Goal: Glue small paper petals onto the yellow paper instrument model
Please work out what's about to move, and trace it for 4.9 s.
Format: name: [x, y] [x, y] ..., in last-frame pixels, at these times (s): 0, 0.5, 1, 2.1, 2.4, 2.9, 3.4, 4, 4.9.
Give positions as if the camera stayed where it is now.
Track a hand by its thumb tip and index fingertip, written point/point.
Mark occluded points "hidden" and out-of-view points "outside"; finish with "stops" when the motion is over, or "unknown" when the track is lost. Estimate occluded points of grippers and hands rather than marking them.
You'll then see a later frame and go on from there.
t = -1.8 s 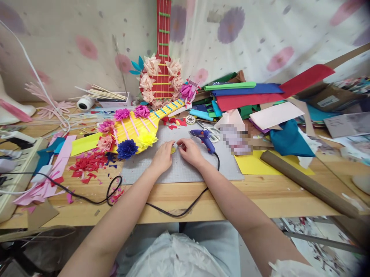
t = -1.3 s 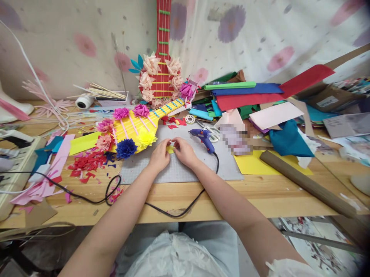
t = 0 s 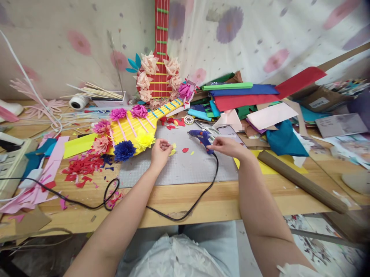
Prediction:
blue hot glue gun: [202, 137] [202, 135] [196, 145] [195, 144] [195, 144] [201, 131] [198, 134] stops
left hand: [173, 146]/[167, 143] [173, 147]/[169, 148] [172, 146]/[169, 147] [173, 147]/[170, 148] [174, 147]/[170, 148] [175, 149]/[172, 148] [174, 145]/[177, 131] [175, 148]/[182, 122] [146, 129]/[139, 108]
right hand: [205, 148]/[212, 149] [197, 141]/[198, 143] [192, 151]/[191, 150] [191, 150]/[192, 151] [192, 150]/[194, 151] [196, 135]/[197, 139] [199, 146]/[207, 144] [178, 147]/[177, 142] [175, 145]/[181, 140]

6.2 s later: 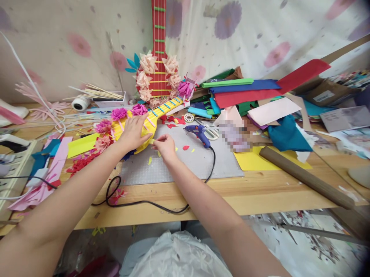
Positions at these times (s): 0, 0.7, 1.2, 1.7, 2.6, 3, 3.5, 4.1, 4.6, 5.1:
blue hot glue gun: [198, 132] [198, 132] [198, 132] [198, 132] [198, 132] [198, 132] [198, 132] [197, 131] [198, 130] [196, 139]
small yellow paper petal: hidden hidden hidden hidden hidden hidden [162, 150] [162, 150] [166, 148] [170, 146]
left hand: [151, 134]/[149, 115] [151, 133]/[150, 115] [146, 126]/[146, 113] [133, 136]/[140, 136] [151, 140]/[155, 122] [164, 154]/[172, 147] [159, 154]/[163, 148] [159, 154]/[162, 147] [163, 151]/[167, 145] [168, 148]/[165, 138]
right hand: [153, 143]/[158, 140] [150, 142]/[157, 140] [154, 139]/[160, 138] [165, 139]/[172, 137] [176, 148]/[179, 145] [181, 146]/[183, 142] [210, 144]/[214, 145] [196, 139]/[199, 135] [195, 137]/[197, 135] [192, 144]/[194, 145]

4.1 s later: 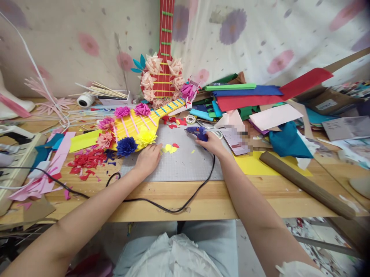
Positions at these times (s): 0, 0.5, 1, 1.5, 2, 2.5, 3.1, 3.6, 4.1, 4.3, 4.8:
blue hot glue gun: [198, 132] [199, 132] [197, 140] [192, 144] [192, 143] [192, 143] [192, 144] [198, 136] [196, 133] stops
small yellow paper petal: [162, 150] [167, 147] [171, 146] [171, 146] [171, 145] [172, 146] [171, 145] [175, 146] [177, 148] [180, 152] [178, 149]
left hand: [159, 153]/[162, 146] [164, 150]/[168, 144] [169, 147]/[166, 138] [169, 147]/[165, 138] [170, 148]/[166, 139] [171, 148]/[167, 139] [170, 147]/[166, 139] [172, 147]/[167, 138] [174, 150]/[175, 133] [176, 152]/[181, 131] [177, 151]/[180, 127]
right hand: [196, 141]/[200, 137] [196, 138]/[198, 137] [192, 145]/[194, 146] [189, 150]/[188, 146] [189, 150]/[188, 146] [189, 149]/[188, 146] [189, 150]/[188, 146] [193, 141]/[195, 139] [197, 142]/[205, 140] [190, 149]/[193, 146] [181, 149]/[183, 146]

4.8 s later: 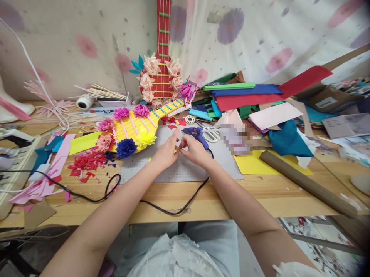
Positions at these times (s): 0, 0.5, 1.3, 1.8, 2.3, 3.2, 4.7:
small yellow paper petal: [177, 149] [176, 149] [168, 136] [156, 132] [152, 136] hidden hidden
left hand: [176, 151]/[179, 128] [174, 150]/[177, 127] [153, 132]/[149, 111] [148, 132]/[143, 114] [147, 133]/[141, 115] [147, 133]/[142, 116] [146, 130]/[147, 118]
right hand: [181, 149]/[182, 146] [178, 149]/[179, 143] [170, 135]/[176, 130] [159, 133]/[161, 128] [154, 134]/[157, 130] [150, 127]/[154, 128] [167, 140]/[171, 135]

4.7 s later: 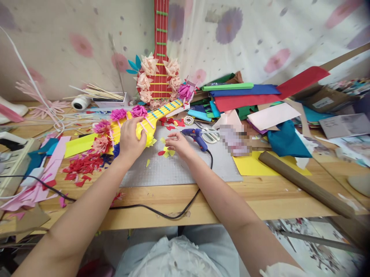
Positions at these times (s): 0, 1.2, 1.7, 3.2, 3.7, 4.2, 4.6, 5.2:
blue hot glue gun: [195, 135] [195, 135] [195, 135] [192, 143] [191, 143] [192, 142] [192, 142] [194, 134]
small yellow paper petal: [165, 148] [172, 147] [176, 146] [170, 148] [171, 149] [172, 150] [172, 150] [175, 151]
left hand: [144, 132]/[145, 120] [169, 155]/[167, 149] [177, 147]/[173, 148] [171, 146]/[166, 147] [171, 146]/[167, 148] [171, 148]/[168, 148] [171, 148]/[169, 149] [176, 152]/[172, 148]
right hand: [166, 142]/[170, 137] [175, 144]/[180, 140] [177, 145]/[183, 143] [190, 149]/[196, 152] [189, 149]/[196, 153] [189, 148]/[195, 151] [189, 148]/[194, 150] [189, 137]/[193, 137]

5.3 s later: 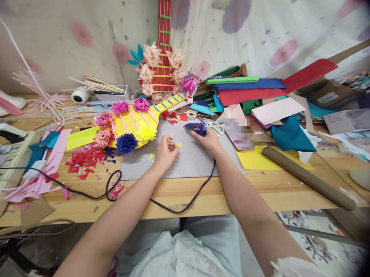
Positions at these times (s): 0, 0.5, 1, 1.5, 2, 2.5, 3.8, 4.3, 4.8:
small yellow paper petal: [179, 145] [179, 145] [180, 146] [182, 143] [167, 137] [155, 135] hidden hidden hidden
left hand: [179, 147]/[174, 140] [179, 150]/[179, 136] [177, 147]/[173, 135] [172, 143]/[172, 127] [157, 131]/[151, 106] [151, 129]/[142, 108] [143, 118]/[139, 109] [169, 153]/[176, 145] [167, 154]/[172, 152]
right hand: [193, 133]/[199, 132] [187, 147]/[184, 144] [183, 146]/[188, 143] [185, 143]/[186, 136] [170, 138]/[175, 132] [157, 137]/[162, 132] [165, 128]/[169, 126] [176, 142]/[175, 140] [169, 140]/[171, 136]

